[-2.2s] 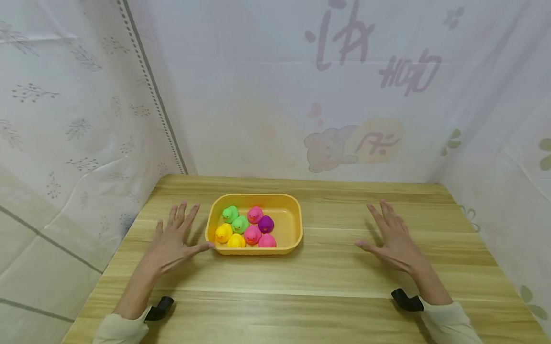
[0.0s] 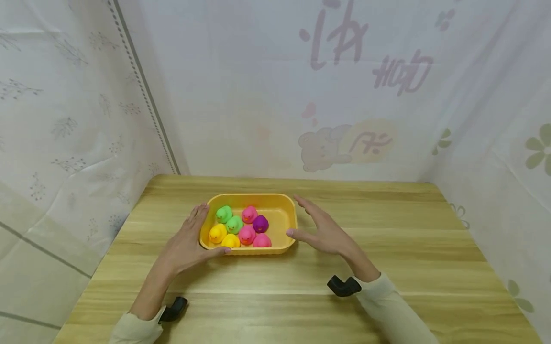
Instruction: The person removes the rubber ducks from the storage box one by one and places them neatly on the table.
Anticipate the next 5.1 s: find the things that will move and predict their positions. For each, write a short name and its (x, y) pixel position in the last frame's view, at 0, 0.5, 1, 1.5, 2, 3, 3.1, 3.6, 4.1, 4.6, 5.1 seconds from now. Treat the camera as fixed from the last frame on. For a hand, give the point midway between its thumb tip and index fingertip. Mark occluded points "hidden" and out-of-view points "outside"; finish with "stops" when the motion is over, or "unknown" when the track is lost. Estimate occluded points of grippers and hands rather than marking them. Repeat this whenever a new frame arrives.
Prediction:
purple rubber duck: (260, 224) (260, 224) (260, 224) (260, 224) (259, 224) (260, 221) (260, 221) (265, 222) (273, 218) (286, 211) (300, 208)
right hand: (283, 214) (264, 217) (256, 214) (251, 217) (250, 222) (249, 221) (249, 221) (254, 221) (264, 218) (278, 211) (292, 206)

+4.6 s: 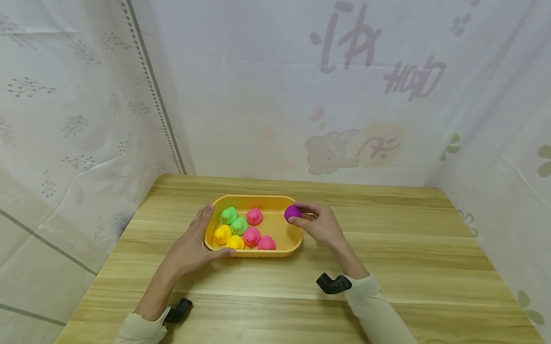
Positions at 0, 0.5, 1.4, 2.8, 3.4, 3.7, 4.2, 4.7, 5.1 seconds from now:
purple rubber duck: (293, 214) (307, 211) (322, 213) stops
right hand: (284, 214) (298, 209) (315, 210) (319, 204) (305, 203) (295, 206) (279, 211) (263, 222) (259, 232)

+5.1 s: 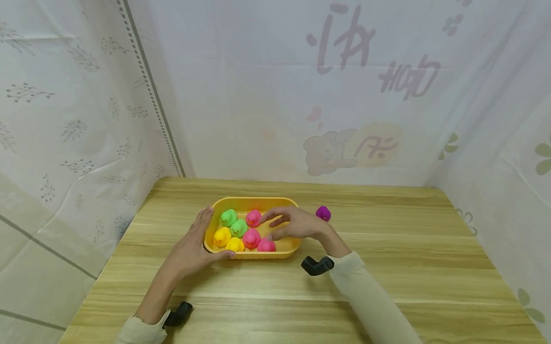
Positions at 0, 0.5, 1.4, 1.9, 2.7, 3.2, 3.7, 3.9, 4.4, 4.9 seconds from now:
pink rubber duck: (266, 246) (266, 246) (266, 245) (269, 242) (275, 228) (278, 226) (286, 219) (290, 217) (305, 209) (318, 207)
right hand: (258, 233) (259, 245) (258, 250) (257, 244) (265, 226) (270, 224) (278, 219) (284, 216) (298, 208) (313, 204)

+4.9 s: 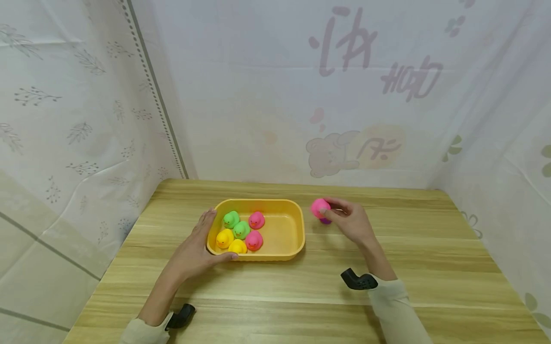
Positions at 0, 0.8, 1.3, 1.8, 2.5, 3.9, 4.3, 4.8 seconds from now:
pink rubber duck: (320, 208) (340, 210) (343, 215) stops
right hand: (315, 206) (335, 206) (338, 211) (338, 212) (340, 210) (308, 205) (290, 210) (273, 214)

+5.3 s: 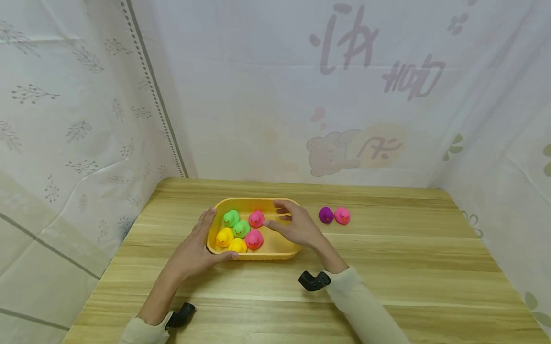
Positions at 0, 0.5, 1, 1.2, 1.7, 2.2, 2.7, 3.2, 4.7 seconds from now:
pink rubber duck: (257, 220) (257, 220) (257, 220) (257, 220) (256, 219) (259, 221) (259, 219) (265, 220) (305, 210)
right hand: (262, 213) (254, 216) (251, 216) (250, 217) (249, 220) (250, 221) (249, 219) (254, 220) (298, 209)

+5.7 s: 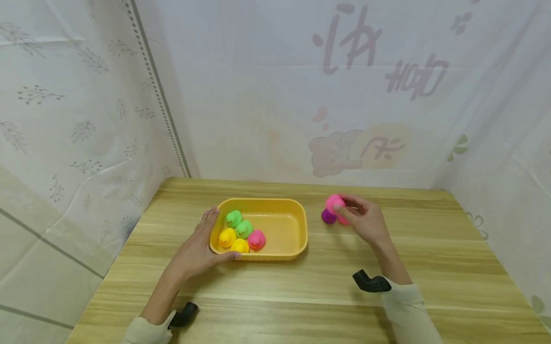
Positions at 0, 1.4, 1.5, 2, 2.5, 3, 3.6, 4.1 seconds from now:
pink rubber duck: (335, 204) (363, 212) (363, 214) (362, 218) (363, 218) (361, 218) (361, 218) hidden
right hand: (331, 202) (360, 208) (359, 209) (359, 214) (359, 214) (361, 208) (349, 201) (330, 205)

